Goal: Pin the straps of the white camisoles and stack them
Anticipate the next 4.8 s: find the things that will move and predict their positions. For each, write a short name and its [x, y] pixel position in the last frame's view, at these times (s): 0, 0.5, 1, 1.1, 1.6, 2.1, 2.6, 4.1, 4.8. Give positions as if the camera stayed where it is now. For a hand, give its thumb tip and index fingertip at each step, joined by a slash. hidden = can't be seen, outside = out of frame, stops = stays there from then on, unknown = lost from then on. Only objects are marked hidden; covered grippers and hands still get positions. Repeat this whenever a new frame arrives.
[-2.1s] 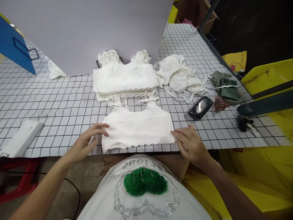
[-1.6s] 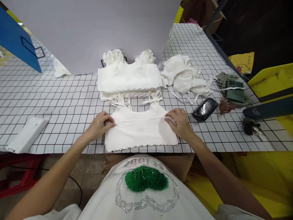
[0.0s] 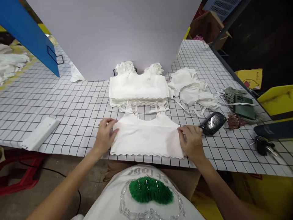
left hand: [117, 128]/[118, 123] [122, 111]/[122, 111] [130, 99]/[129, 101] [133, 98]/[131, 99] [107, 94]/[105, 94] [106, 137]/[107, 134] [111, 135]/[109, 137] [130, 121]/[130, 123] [133, 129]/[130, 125]
right hand: [179, 131]/[177, 131] [151, 118]/[147, 119] [137, 98]/[134, 99] [130, 105]/[130, 104] [130, 111]/[128, 115] [132, 112]/[128, 113] [132, 111]/[127, 112] [132, 120]/[133, 122] [137, 116]/[137, 119]

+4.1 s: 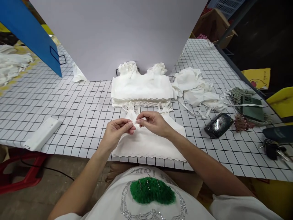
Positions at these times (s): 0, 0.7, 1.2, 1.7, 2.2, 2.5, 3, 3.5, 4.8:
left hand: [134, 123]/[133, 124] [136, 130]/[133, 125] [137, 129]/[135, 129] [136, 129]/[132, 131] [136, 131]/[131, 133] [135, 131]/[129, 133] [131, 121]/[126, 114] [157, 110]/[155, 109] [167, 114]/[173, 116]
right hand: [136, 121]/[136, 124] [141, 117]/[141, 120] [137, 123]/[140, 127] [134, 123]/[136, 127] [130, 120]/[133, 119] [122, 95]/[131, 99] [144, 83]/[142, 82] [167, 103]/[167, 107] [191, 179]/[186, 175]

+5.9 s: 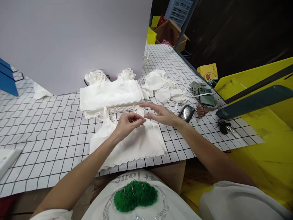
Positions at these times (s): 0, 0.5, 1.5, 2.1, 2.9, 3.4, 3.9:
left hand: [147, 119]/[144, 121] [140, 117]/[139, 120] [137, 131]/[137, 132] [138, 133]/[139, 136] [139, 133]/[137, 138] [139, 135]/[136, 140] [128, 146]/[129, 130]
right hand: [143, 116]/[140, 109] [138, 118]/[139, 119] [140, 126]/[139, 130] [139, 129]/[143, 134] [137, 129]/[139, 134] [128, 98]/[135, 104] [132, 137]/[128, 120]

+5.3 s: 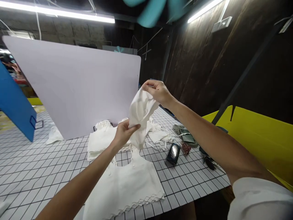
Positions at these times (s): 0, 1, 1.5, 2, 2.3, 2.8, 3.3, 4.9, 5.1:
white camisole: [141, 115] [124, 140] [122, 132] [120, 136] [113, 131] [115, 143] [112, 138] [121, 117] [124, 161]
left hand: [141, 126]/[138, 124] [109, 122]/[111, 128] [102, 134]/[99, 135] [102, 136]/[102, 138] [87, 126]/[89, 123] [106, 125]/[111, 122] [102, 128]/[102, 127] [91, 125]/[88, 118] [99, 167]/[100, 166]
right hand: [140, 85]/[144, 90] [130, 117]/[129, 122] [139, 120]/[134, 117] [137, 113]/[131, 109] [139, 121]/[136, 120] [114, 129]/[115, 126] [113, 113]/[118, 117] [147, 117]/[146, 116] [149, 159]/[148, 162]

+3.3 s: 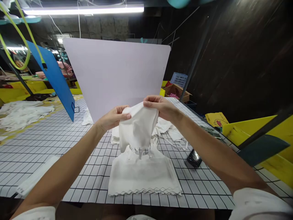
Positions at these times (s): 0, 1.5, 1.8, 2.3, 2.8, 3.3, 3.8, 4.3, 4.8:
white camisole: [138, 126] [144, 109] [143, 150] [142, 163] [142, 168] [142, 173] [141, 174] [139, 169] [142, 171]
left hand: [131, 116]/[129, 115] [119, 112]/[117, 107] [121, 150]/[123, 150] [114, 176]/[118, 177] [123, 186]/[129, 169] [121, 138]/[121, 139] [125, 134]/[125, 135] [127, 145]/[131, 153] [127, 149]/[131, 151]
right hand: [143, 103]/[146, 107] [172, 112]/[170, 110] [168, 154]/[167, 156] [174, 177]/[169, 181] [166, 190]/[158, 172] [140, 147]/[137, 145] [126, 128]/[126, 129] [131, 156]/[128, 156] [119, 167]/[124, 169]

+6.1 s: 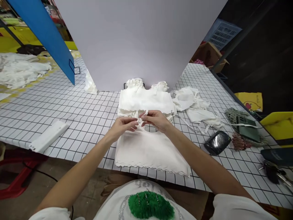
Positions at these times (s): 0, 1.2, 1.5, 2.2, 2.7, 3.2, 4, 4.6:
left hand: [138, 122]/[138, 121] [141, 137]/[140, 137] [141, 136]/[139, 138] [141, 135]/[139, 138] [141, 135]/[139, 138] [142, 135]/[139, 138] [140, 136]/[139, 138] [134, 138]/[139, 128]
right hand: [140, 117]/[140, 116] [142, 131]/[142, 133] [140, 132]/[141, 135] [140, 133]/[140, 136] [140, 132]/[141, 136] [140, 133]/[140, 136] [139, 113]/[150, 116] [142, 110]/[137, 103]

